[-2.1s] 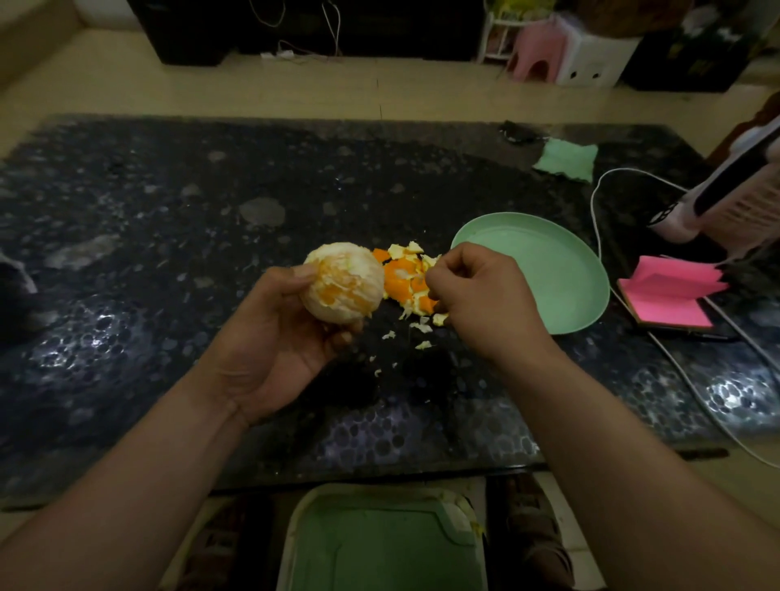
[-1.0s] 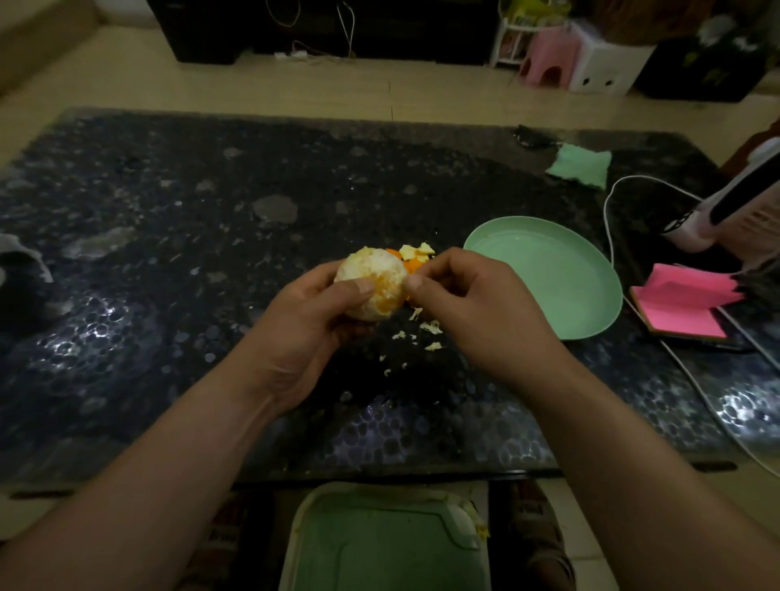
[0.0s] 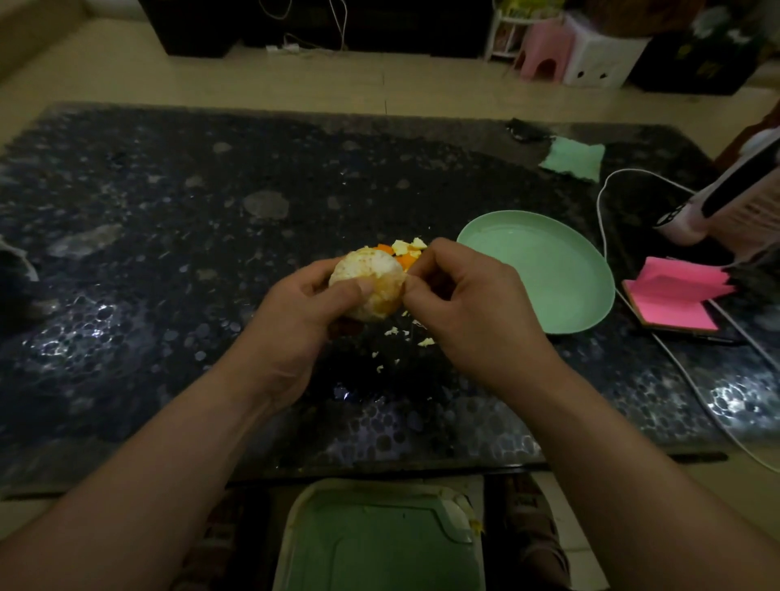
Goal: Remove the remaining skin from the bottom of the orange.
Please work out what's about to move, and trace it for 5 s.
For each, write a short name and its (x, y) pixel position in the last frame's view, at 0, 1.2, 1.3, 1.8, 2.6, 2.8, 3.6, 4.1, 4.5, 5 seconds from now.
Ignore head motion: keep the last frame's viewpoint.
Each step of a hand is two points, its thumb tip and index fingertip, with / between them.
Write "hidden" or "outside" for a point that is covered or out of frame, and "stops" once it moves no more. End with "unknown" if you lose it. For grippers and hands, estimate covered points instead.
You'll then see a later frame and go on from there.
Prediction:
peeled orange: (368, 284) (360, 277) (363, 280) (365, 283) (368, 286) (369, 283) (369, 280) (358, 276) (361, 282) (350, 284)
left hand: (366, 283)/(371, 265) (336, 270)/(365, 267) (344, 274)/(366, 271) (348, 276)/(371, 275) (359, 281)/(372, 273) (355, 277)/(375, 271) (355, 272)/(371, 263) (331, 264)/(369, 260) (340, 271)/(372, 271) (332, 257)/(391, 282)
right hand: (409, 286)/(420, 296) (429, 270)/(421, 275) (429, 287)/(422, 267) (416, 263)/(417, 281) (407, 285)/(410, 297) (415, 277)/(415, 292) (416, 279)/(422, 292) (431, 276)/(427, 280) (436, 269)/(434, 279) (390, 281)/(394, 282)

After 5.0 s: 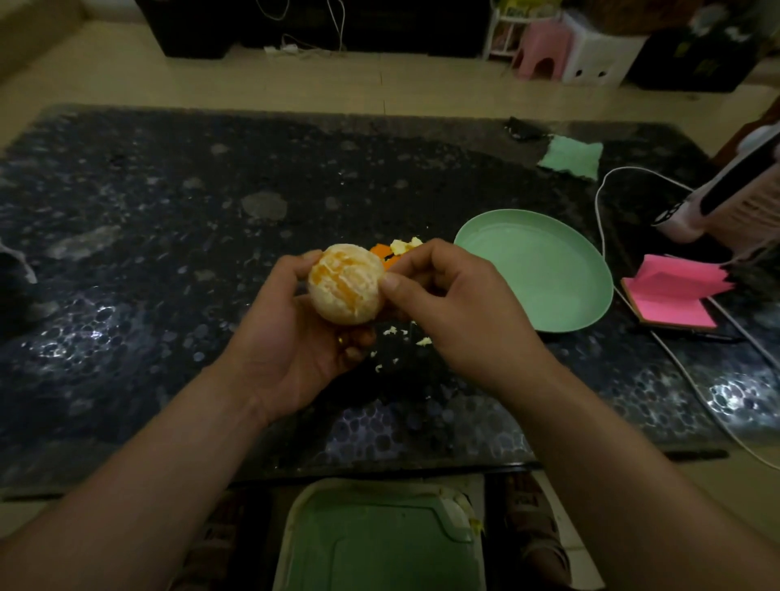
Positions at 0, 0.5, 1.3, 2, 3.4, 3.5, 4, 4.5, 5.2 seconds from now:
peeled orange: (347, 284) (345, 278) (364, 281) (362, 293) (363, 286) (362, 285) (363, 298) (359, 300) (356, 300)
left hand: (329, 257)/(389, 282) (324, 253)/(375, 267) (367, 285)/(374, 263) (380, 300)/(372, 266) (356, 292)/(367, 262) (352, 291)/(363, 264) (362, 303)/(368, 277) (364, 293)/(364, 279) (376, 302)/(356, 277)
right hand: (387, 281)/(391, 282) (382, 286)/(389, 288) (400, 274)/(405, 269) (401, 287)/(405, 297) (417, 260)/(423, 278) (423, 257)/(428, 274) (426, 285)/(425, 282) (405, 285)/(406, 284) (394, 299)/(406, 309)

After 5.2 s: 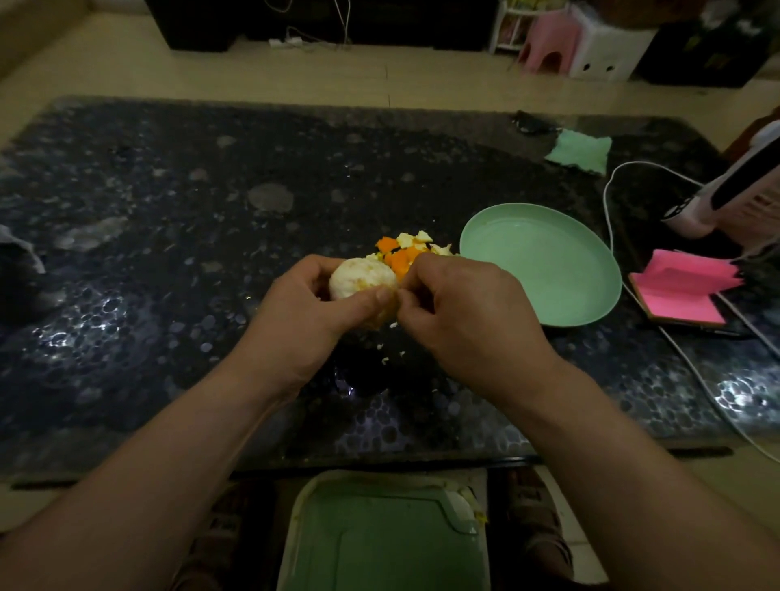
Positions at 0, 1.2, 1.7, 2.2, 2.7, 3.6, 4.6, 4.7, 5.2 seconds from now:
peeled orange: (364, 291) (366, 271) (368, 275) (369, 277) (365, 278) (363, 271) (371, 276) (370, 275) (364, 277)
left hand: (385, 293)/(364, 269) (355, 265)/(374, 248) (363, 266)/(380, 253) (360, 270)/(372, 260) (370, 279)/(361, 257) (353, 268)/(368, 255) (358, 270)/(377, 259) (354, 268)/(379, 260) (351, 273)/(371, 261)
right hand: (402, 290)/(415, 300) (425, 253)/(430, 274) (429, 272)/(433, 283) (412, 272)/(420, 279) (404, 283)/(408, 294) (411, 269)/(410, 279) (418, 275)/(422, 283) (420, 271)/(422, 281) (405, 276)/(415, 285)

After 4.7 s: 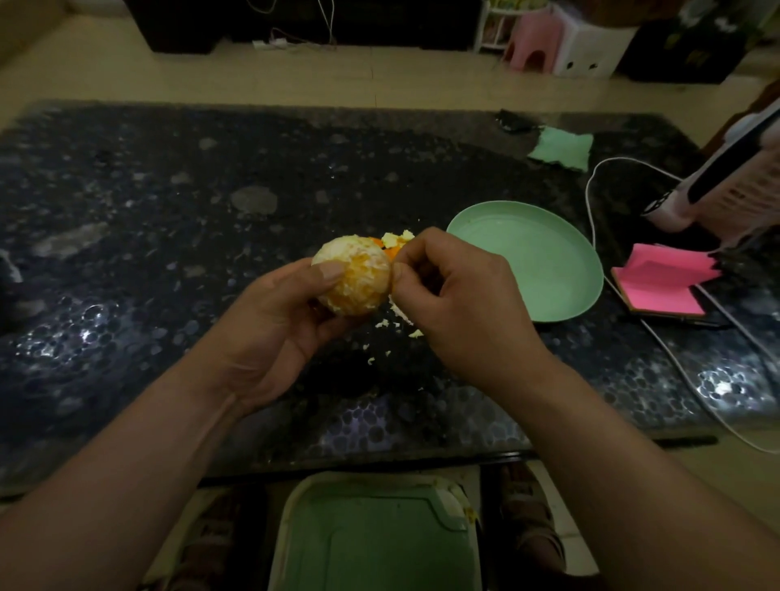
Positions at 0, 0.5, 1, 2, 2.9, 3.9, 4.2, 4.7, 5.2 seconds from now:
left hand: (333, 269)/(360, 260) (331, 274)/(353, 262) (347, 273)/(350, 267) (334, 275)/(356, 269) (339, 278)/(354, 267) (345, 285)/(354, 265) (336, 278)/(359, 264) (332, 266)/(363, 256) (327, 258)/(352, 252)
right hand: (400, 270)/(402, 280) (385, 276)/(396, 285) (386, 280)/(398, 294) (402, 275)/(400, 290) (397, 281)/(404, 290) (394, 290)/(398, 301) (398, 283)/(405, 294) (404, 265)/(407, 281) (396, 265)/(388, 276)

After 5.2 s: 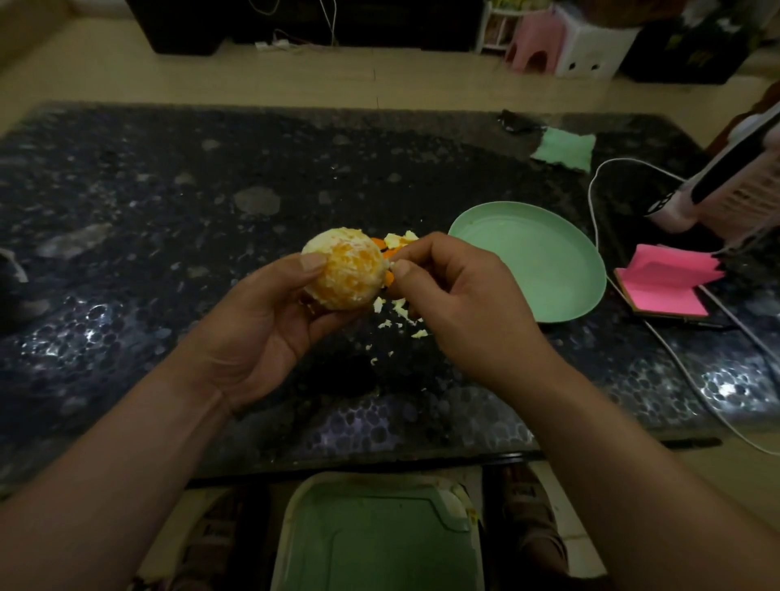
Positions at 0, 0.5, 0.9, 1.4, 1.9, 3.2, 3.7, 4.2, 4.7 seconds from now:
peeled orange: (342, 269) (350, 279) (342, 269) (341, 279) (357, 286) (350, 282) (335, 276) (336, 283) (339, 290)
left hand: (331, 259)/(355, 253) (343, 273)/(358, 261) (305, 255)/(354, 245) (315, 259)/(357, 264) (341, 278)/(359, 263) (328, 257)/(358, 257) (314, 253)/(378, 284) (313, 245)/(371, 286) (323, 254)/(369, 294)
right hand: (399, 266)/(392, 277) (396, 279)/(403, 291) (404, 273)/(409, 286) (406, 287)/(417, 308) (405, 274)/(399, 274) (394, 288)/(404, 294) (408, 275)/(415, 304) (381, 295)/(383, 287) (381, 304)/(383, 299)

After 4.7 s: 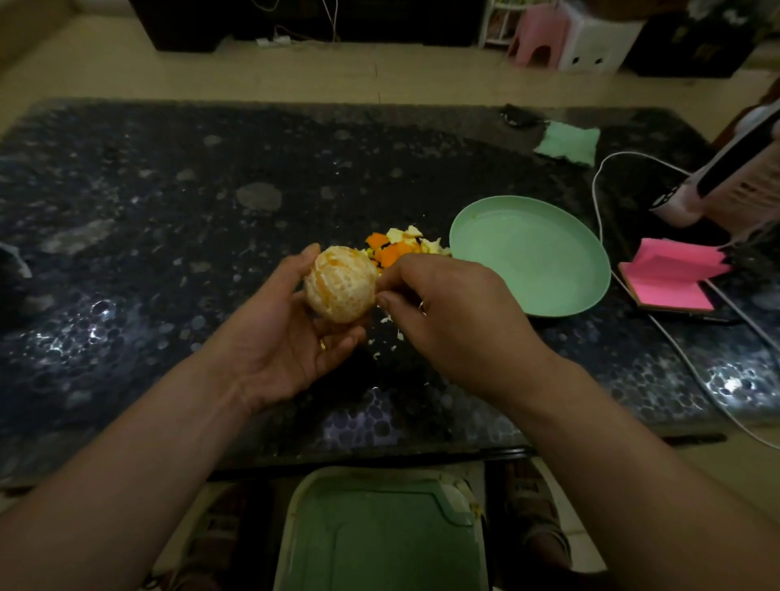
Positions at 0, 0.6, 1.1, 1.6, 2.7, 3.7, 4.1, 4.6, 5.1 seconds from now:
peeled orange: (341, 284) (344, 287) (341, 285) (349, 286) (357, 288) (360, 295) (358, 290) (361, 299) (354, 284)
left hand: (326, 247)/(372, 288) (330, 249)/(375, 290) (325, 246)/(371, 293) (333, 247)/(371, 283) (356, 290)/(358, 269) (358, 296)/(362, 271) (354, 289)/(361, 269) (361, 301)/(365, 276) (350, 283)/(355, 265)
right hand: (384, 297)/(386, 293) (386, 300)/(394, 304) (381, 302)/(385, 299) (391, 299)/(398, 304) (393, 283)/(393, 281) (400, 285)/(402, 294) (407, 282)/(397, 281) (404, 289)/(413, 297) (397, 283)/(399, 282)

